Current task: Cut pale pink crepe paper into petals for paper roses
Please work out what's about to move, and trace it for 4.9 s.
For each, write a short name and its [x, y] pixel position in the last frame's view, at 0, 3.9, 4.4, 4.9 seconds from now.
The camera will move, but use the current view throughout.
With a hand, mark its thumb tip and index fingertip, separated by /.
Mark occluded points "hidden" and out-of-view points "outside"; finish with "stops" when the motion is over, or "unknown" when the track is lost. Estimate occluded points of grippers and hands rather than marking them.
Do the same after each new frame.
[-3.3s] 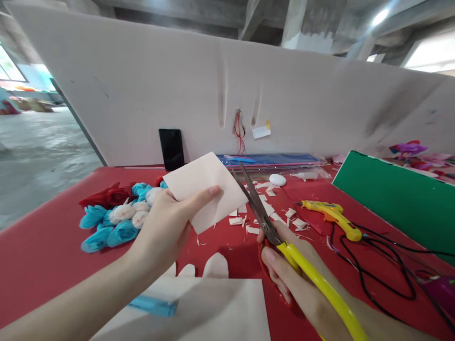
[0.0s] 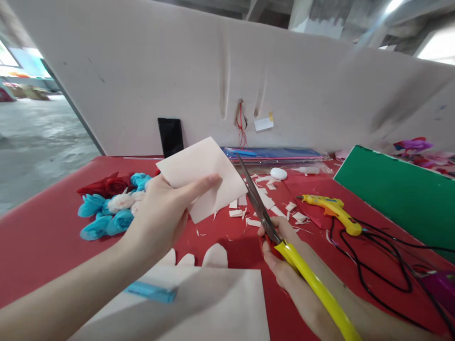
folded pale pink crepe paper square: [203, 175] [206, 181] [219, 196] [236, 248]
scissors with yellow and red handles: [277, 241] [275, 243] [297, 223] [319, 215]
left hand: [222, 173]/[214, 160] [225, 191]/[219, 165] [242, 197]/[240, 199] [254, 245]/[247, 206]
right hand: [257, 230]/[261, 236] [260, 250]/[261, 236] [266, 228]/[267, 225] [283, 218]/[301, 239]

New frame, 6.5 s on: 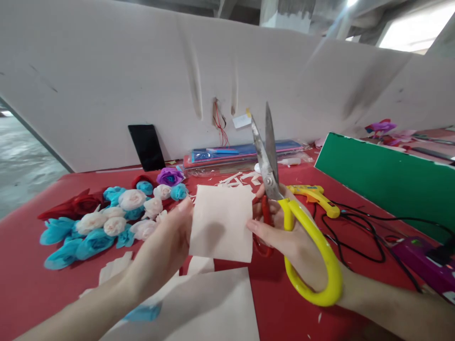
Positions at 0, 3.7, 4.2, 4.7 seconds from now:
folded pale pink crepe paper square: [222, 224] [173, 189] [174, 190] [167, 185]
scissors with yellow and red handles: [281, 204] [254, 244] [255, 240] [259, 239]
left hand: [204, 192]/[223, 214] [198, 190]/[199, 187] [198, 192]/[197, 197] [198, 190]/[198, 180]
right hand: [247, 223]/[257, 202] [241, 251]/[229, 240] [235, 248]/[236, 246] [235, 236]/[231, 231]

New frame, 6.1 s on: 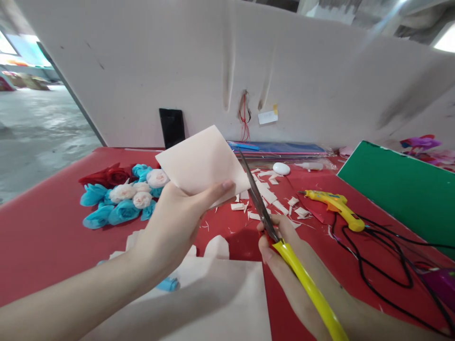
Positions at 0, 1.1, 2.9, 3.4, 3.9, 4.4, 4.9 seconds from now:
scissors with yellow and red handles: [276, 242] [280, 236] [277, 241] [275, 236] [277, 237] [283, 234] [282, 230]
left hand: [236, 180]/[230, 179] [238, 176]/[231, 158] [235, 178]/[234, 185] unknown
right hand: [249, 250]/[243, 231] [259, 238]/[255, 226] [265, 250]/[259, 215] [278, 244]/[270, 212] [277, 240]/[276, 211] [268, 229]/[271, 215] [263, 236]/[256, 226]

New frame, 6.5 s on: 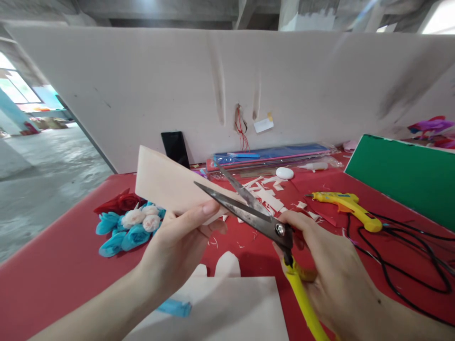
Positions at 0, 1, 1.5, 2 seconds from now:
folded pale pink crepe paper square: [176, 187] [214, 196] [214, 197] hidden
left hand: [227, 210]/[219, 219] [239, 200]/[231, 194] [239, 199]/[235, 182] unknown

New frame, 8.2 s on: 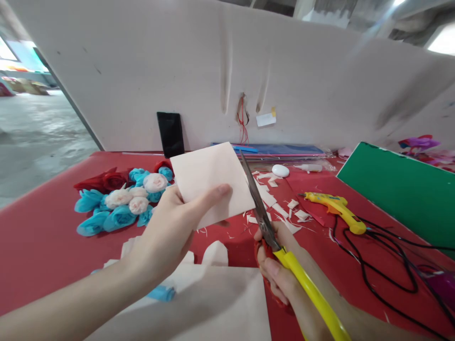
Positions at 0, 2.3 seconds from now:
folded pale pink crepe paper square: [214, 183] [227, 203]
left hand: [236, 186]/[231, 191] [247, 206]/[247, 194]

